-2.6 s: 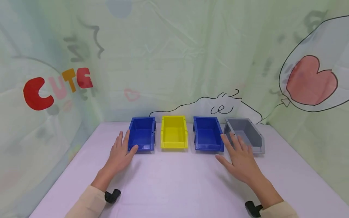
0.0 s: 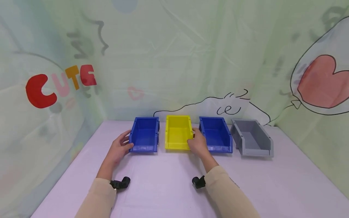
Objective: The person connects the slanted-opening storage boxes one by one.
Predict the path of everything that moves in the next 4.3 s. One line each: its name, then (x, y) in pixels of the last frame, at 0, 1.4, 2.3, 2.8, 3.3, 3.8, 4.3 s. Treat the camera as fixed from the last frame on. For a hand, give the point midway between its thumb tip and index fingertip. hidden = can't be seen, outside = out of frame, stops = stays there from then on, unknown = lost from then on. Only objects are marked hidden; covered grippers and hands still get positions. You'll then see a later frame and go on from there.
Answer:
yellow storage bin: (179, 133) (177, 126) (176, 127) (175, 128) stops
right hand: (199, 134) (198, 129) (196, 130) (196, 129) (195, 129) (193, 127) (192, 126)

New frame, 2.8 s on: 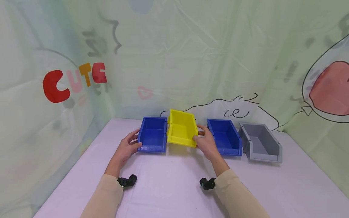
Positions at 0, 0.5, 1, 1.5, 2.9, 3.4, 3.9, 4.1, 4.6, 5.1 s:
yellow storage bin: (182, 128) (182, 128) (181, 127) (180, 128) (181, 128) (181, 129) (180, 132) (180, 132) (180, 136) (180, 136)
right hand: (203, 131) (202, 130) (201, 128) (199, 127) (171, 134) (171, 134) (171, 137) (172, 138) (172, 140) (172, 141)

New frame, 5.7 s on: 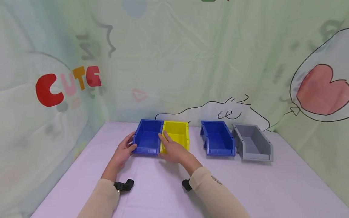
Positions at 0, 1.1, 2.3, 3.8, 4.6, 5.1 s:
right hand: (167, 144) (175, 133) (200, 127) (233, 132) (236, 137) (235, 138)

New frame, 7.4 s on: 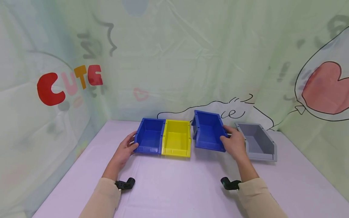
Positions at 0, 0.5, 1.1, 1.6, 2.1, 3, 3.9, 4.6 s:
right hand: (232, 130) (230, 131) (228, 132) (227, 131) (220, 127) (204, 128) (198, 136) (197, 136)

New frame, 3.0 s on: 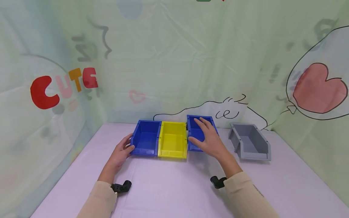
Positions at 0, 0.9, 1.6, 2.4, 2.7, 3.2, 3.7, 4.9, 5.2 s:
blue storage bin: (202, 133) (202, 134) (202, 134) (202, 136) (202, 138) (201, 140) hidden (201, 141) (201, 141)
right hand: (200, 128) (194, 136) stops

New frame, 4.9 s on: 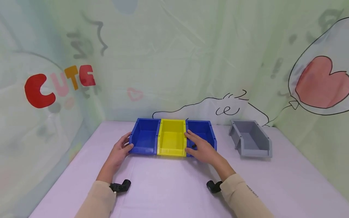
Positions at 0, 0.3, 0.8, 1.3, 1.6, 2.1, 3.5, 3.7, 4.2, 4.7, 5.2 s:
right hand: (193, 141) (195, 137) (199, 134) (206, 130) (210, 129) (221, 125) (254, 127) (260, 128) (266, 131) (269, 135) (269, 137)

